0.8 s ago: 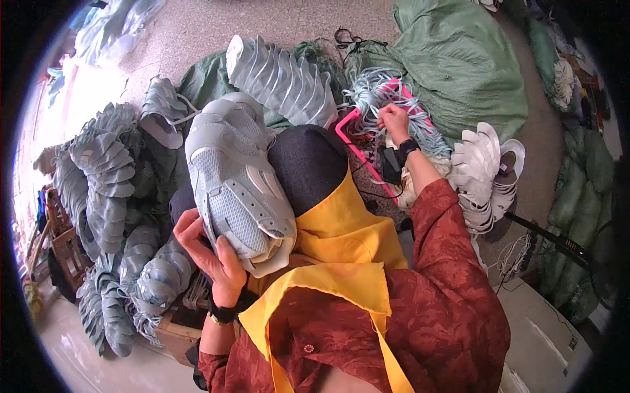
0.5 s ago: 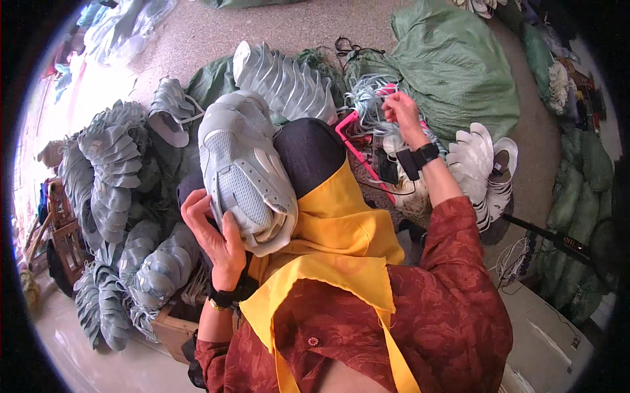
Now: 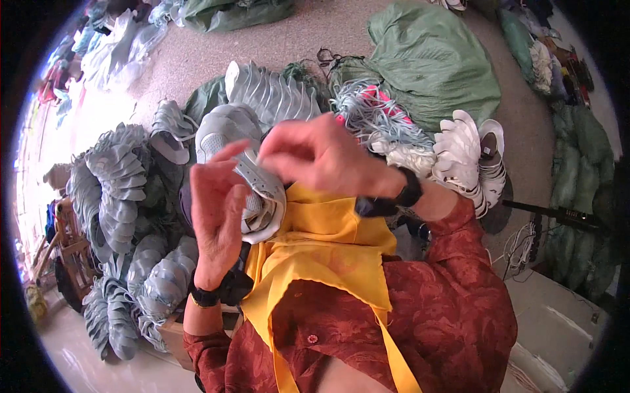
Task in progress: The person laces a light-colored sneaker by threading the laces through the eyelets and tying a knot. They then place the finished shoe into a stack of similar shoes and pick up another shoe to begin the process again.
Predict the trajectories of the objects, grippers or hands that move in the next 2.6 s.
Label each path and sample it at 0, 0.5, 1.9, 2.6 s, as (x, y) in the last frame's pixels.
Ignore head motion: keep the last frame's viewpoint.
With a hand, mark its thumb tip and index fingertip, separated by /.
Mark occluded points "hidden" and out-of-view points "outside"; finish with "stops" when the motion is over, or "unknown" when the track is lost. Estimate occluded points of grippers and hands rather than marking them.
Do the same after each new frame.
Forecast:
light blue shoelace: (258, 161) (298, 157) (254, 190) (265, 179)
left hand: (242, 182)/(236, 172) (247, 204)/(242, 209) (252, 197)/(245, 196) (227, 189)/(213, 187)
right hand: (273, 157)/(270, 154) (351, 125)/(350, 125) (256, 189)/(248, 181) (267, 184)/(262, 177)

